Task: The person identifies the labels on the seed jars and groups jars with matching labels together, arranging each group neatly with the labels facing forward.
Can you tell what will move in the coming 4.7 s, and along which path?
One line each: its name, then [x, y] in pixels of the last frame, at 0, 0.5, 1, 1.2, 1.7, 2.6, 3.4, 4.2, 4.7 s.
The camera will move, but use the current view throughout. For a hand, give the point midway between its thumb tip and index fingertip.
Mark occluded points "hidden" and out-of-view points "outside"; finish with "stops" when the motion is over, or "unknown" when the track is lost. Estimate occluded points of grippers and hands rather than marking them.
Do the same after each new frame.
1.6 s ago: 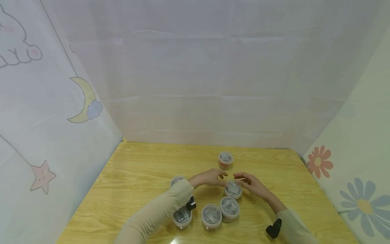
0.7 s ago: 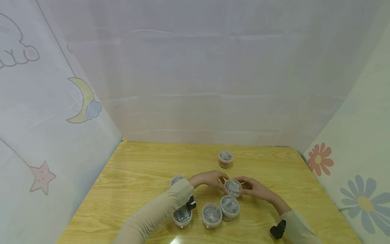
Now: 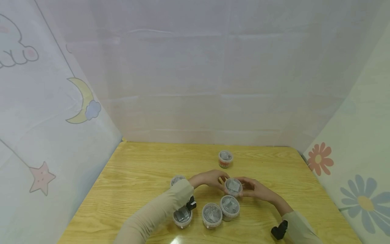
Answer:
clear seed jar with red label: [233, 188] [233, 183] [233, 180] [233, 178] [232, 177] [229, 172] [225, 171] [223, 170] [218, 169]
left hand: [233, 187] [234, 183] [234, 178] [233, 177] [233, 174] [230, 169] [227, 167] [224, 166] [219, 164]
right hand: [242, 187] [242, 182] [242, 179] [242, 177] [241, 175] [239, 171] [235, 168] [233, 166] [229, 164]

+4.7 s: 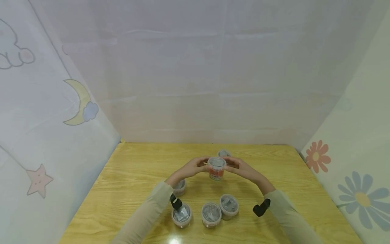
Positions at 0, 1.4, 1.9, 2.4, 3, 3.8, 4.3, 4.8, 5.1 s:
clear seed jar with red label: [216, 168] [210, 167] stops
left hand: [217, 163] [210, 161] [208, 161] [207, 160] [207, 161] stops
right hand: [227, 163] [219, 161] [218, 160] [217, 162] [218, 164] [218, 162] stops

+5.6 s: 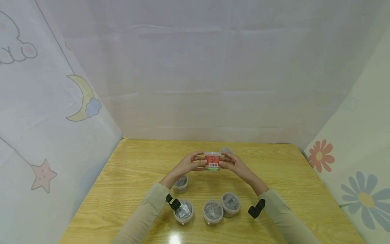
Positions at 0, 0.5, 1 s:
left hand: [209, 156] [212, 151] [215, 149]

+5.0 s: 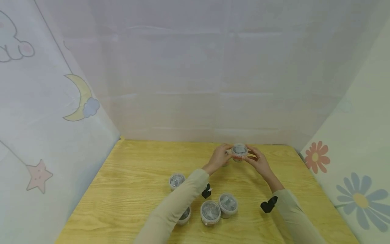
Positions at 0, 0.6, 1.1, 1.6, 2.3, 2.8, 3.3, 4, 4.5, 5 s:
left hand: [240, 151] [242, 153] [243, 155] [244, 157] [244, 159] unknown

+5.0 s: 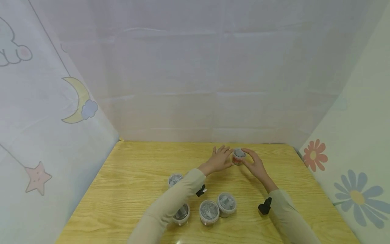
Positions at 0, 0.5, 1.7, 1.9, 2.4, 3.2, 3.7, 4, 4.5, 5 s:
right hand: [246, 155] [244, 156] [237, 159] [236, 160] [232, 161] [225, 163] [221, 165] [217, 166] [214, 167] [213, 168]

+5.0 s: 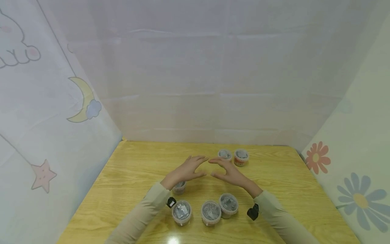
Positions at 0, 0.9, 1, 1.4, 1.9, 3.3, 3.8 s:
left hand: [211, 166] [204, 170] [204, 171] [202, 172] [198, 174] [187, 175] [182, 175]
right hand: [215, 169] [212, 172] [212, 172] [209, 174] [207, 177] [198, 177] [195, 178]

